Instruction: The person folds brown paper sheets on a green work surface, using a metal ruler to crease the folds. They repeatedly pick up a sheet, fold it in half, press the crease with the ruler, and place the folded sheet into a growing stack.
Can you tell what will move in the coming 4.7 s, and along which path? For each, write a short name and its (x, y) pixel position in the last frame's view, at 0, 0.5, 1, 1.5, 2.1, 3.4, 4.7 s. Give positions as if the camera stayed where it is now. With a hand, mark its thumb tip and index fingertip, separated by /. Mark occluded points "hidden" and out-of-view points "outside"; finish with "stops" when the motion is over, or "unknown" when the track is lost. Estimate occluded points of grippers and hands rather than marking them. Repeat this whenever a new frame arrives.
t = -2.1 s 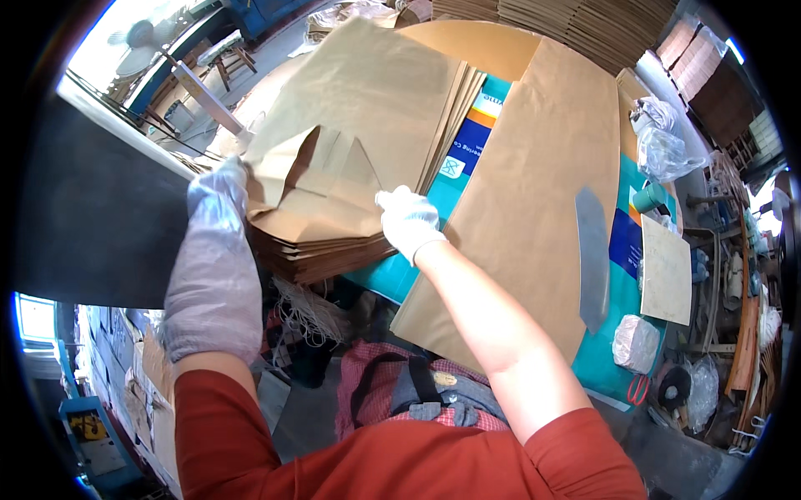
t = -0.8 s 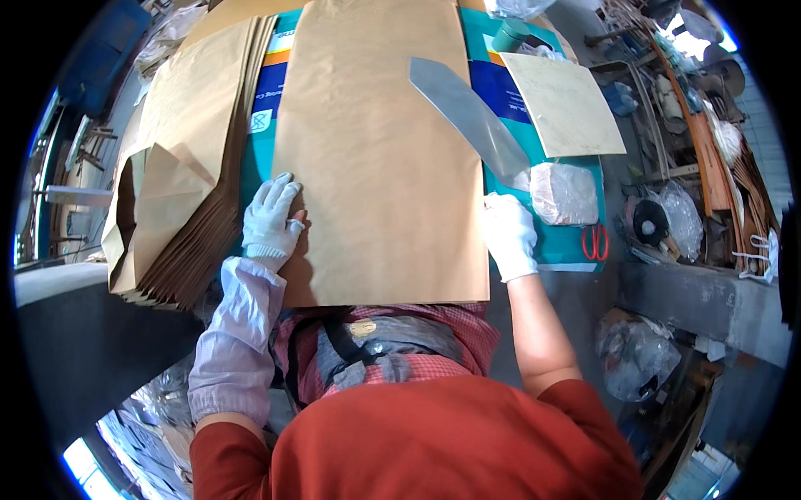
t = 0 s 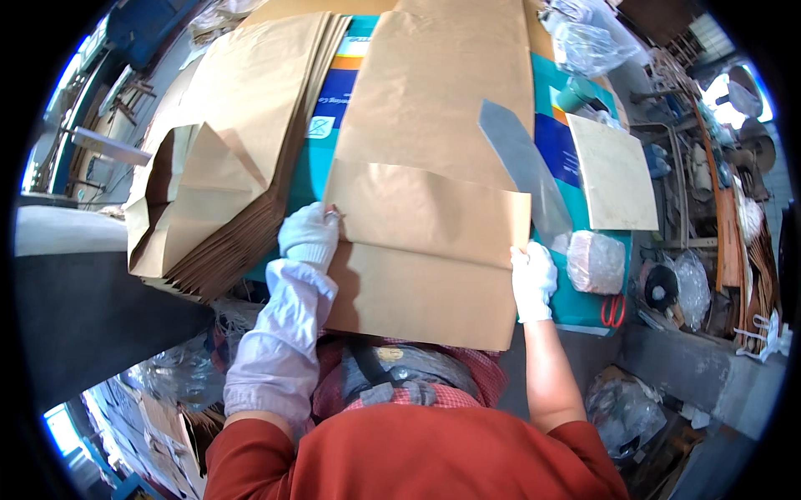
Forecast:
brown paper bag: (436, 144) (434, 146) (435, 153) (444, 146) (448, 156) (431, 182) (425, 179)
flat pointed metal ruler: (526, 171) (526, 171) (526, 171) (526, 171) (526, 171) (526, 171) (505, 156)
left hand: (332, 208)/(321, 216) (333, 212)/(319, 196) (362, 240)/(353, 189) (386, 210)/(402, 159) (388, 170)/(396, 135) (442, 217)/(445, 178) (421, 252)/(426, 199)
right hand: (511, 250)/(523, 257) (456, 245)/(472, 206) (483, 247)/(506, 210) (485, 270)/(504, 239) (430, 287)/(432, 270) (462, 274)/(478, 237) (537, 180)/(555, 184)

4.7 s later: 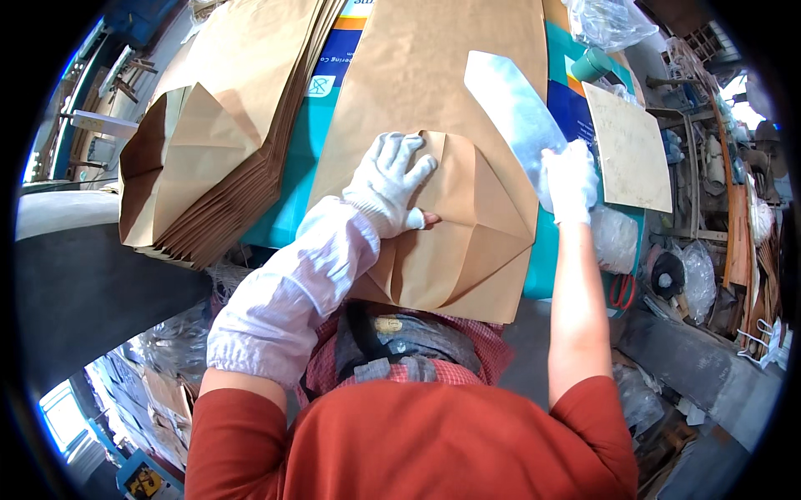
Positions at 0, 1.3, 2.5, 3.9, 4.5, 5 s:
brown paper bag: (432, 140) (455, 135) (439, 125) (435, 122) (206, 84) (229, 87)
flat pointed metal ruler: (517, 122) (428, 220) (426, 192) (490, 125) (530, 138) (530, 138)
left hand: (425, 216)/(432, 160) (350, 253)/(368, 220) (374, 226)/(363, 202) (317, 192)/(315, 179) (117, 149)/(117, 152) (105, 173)/(100, 156)
right hand: (549, 149)/(569, 155) (422, 250)/(438, 198) (464, 245)/(483, 223) (514, 188)/(532, 165) (259, 122)/(250, 106) (414, 230)/(424, 197)

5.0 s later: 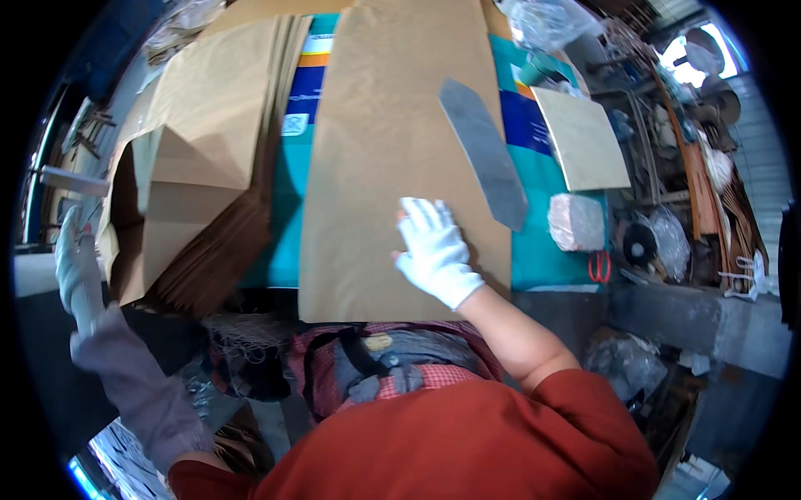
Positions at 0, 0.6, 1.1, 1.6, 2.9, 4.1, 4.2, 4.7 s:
brown paper bag: (398, 169) (410, 178) (401, 143) (402, 131) (417, 134) (411, 166) (413, 163) (402, 172)
left hand: (87, 230)/(81, 212) (317, 225)/(324, 194) (286, 228)/(289, 229) (312, 206)/(302, 215) (376, 205)/(383, 159) (450, 266)/(448, 250) (445, 257)/(443, 243) (420, 200)/(418, 164)
right hand: (399, 251)/(404, 218) (504, 232)/(504, 228) (494, 226)/(498, 229) (491, 224)/(504, 195) (439, 240)/(458, 185) (522, 233)/(493, 209) (488, 238)/(485, 208) (448, 246)/(463, 210)

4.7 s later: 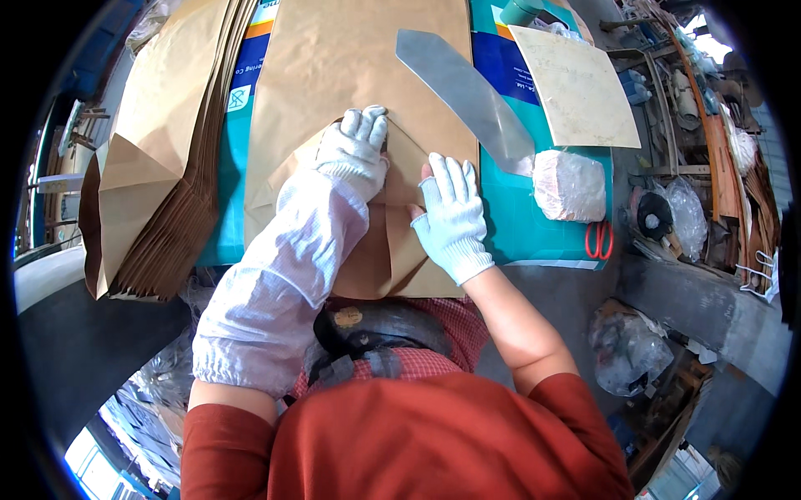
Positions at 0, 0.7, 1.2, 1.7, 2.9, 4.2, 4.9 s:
brown paper bag: (360, 131) (354, 129) (357, 124) (355, 126) (354, 120) (366, 123) (362, 110)
flat pointed metal ruler: (467, 99) (467, 99) (467, 99) (467, 99) (364, 200) (358, 205) (371, 174)
left hand: (379, 161)/(377, 120) (302, 218)/(289, 172) (306, 220)/(293, 170) (321, 223)/(303, 173) (306, 256)/(294, 208) (290, 256)/(296, 217) (315, 216)/(298, 177)
right hand: (414, 211)/(428, 169) (387, 187)/(404, 142) (298, 206)/(297, 178) (336, 142)/(339, 121) (410, 173)/(417, 171) (363, 229)/(364, 183) (416, 215)/(438, 183)

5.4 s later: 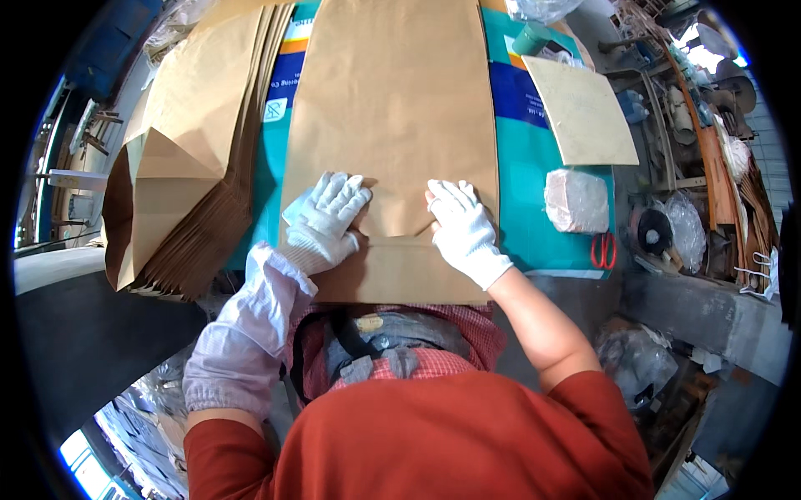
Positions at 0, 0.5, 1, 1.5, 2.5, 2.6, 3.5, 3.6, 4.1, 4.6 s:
brown paper bag: (392, 125) (391, 125) (378, 118) (166, 140) (188, 126) stops
brown paper bag: hidden hidden hidden (335, 107) (395, 156) (393, 153) (384, 108) (385, 106) (384, 119) (387, 114)
flat pointed metal ruler: (381, 202) (374, 211) (473, 117) stops
left hand: (354, 231)/(369, 193) (306, 223)/(293, 196) (268, 193)/(272, 189) (94, 225)/(95, 225) (302, 206)/(304, 179) (297, 208)/(302, 179) (297, 192)/(289, 199) (296, 192)/(290, 199) (383, 224)/(402, 169) (353, 173)/(343, 128)
right hand: (422, 228)/(429, 196) (438, 212)/(458, 180) (468, 217)/(474, 199) (213, 165)/(204, 157) (500, 207)/(501, 206) (499, 210)/(499, 200) (486, 201)/(502, 191) (481, 197)/(494, 170) (367, 203)/(369, 162) (460, 201)/(474, 164)

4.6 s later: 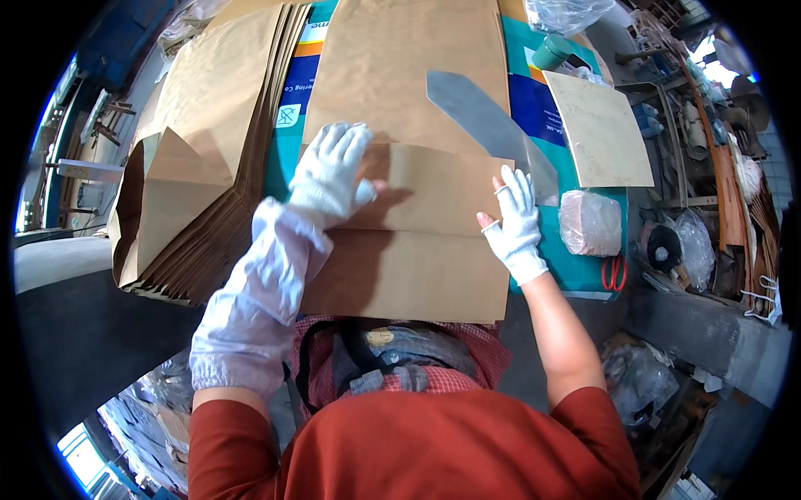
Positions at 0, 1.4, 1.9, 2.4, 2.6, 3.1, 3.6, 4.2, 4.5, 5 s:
brown paper bag: (407, 127) (418, 138) (411, 167) (408, 160) (401, 162) (407, 159) (403, 159) (405, 158) (408, 147) (405, 147)
flat pointed metal ruler: (493, 130) (493, 130) (493, 130) (493, 130) (493, 130) (493, 130) (493, 130) (436, 152) (401, 231) (393, 229)
left hand: (370, 187)/(362, 141) (356, 168)/(351, 160) (411, 286)/(413, 256) (410, 227)/(416, 190) (415, 193)/(416, 152) (292, 198)/(309, 182) (360, 248)/(348, 199) (393, 220)/(375, 174) (333, 270)/(307, 228) (342, 276)/(345, 242)
right hand: (475, 221)/(492, 184) (392, 298)/(392, 278) (539, 245)/(495, 215) (450, 247)/(467, 204) (448, 244)/(464, 205) (426, 233)/(443, 190) (425, 218)/(442, 178) (499, 165)/(503, 166) (457, 214)/(462, 209) (445, 208)/(451, 203)

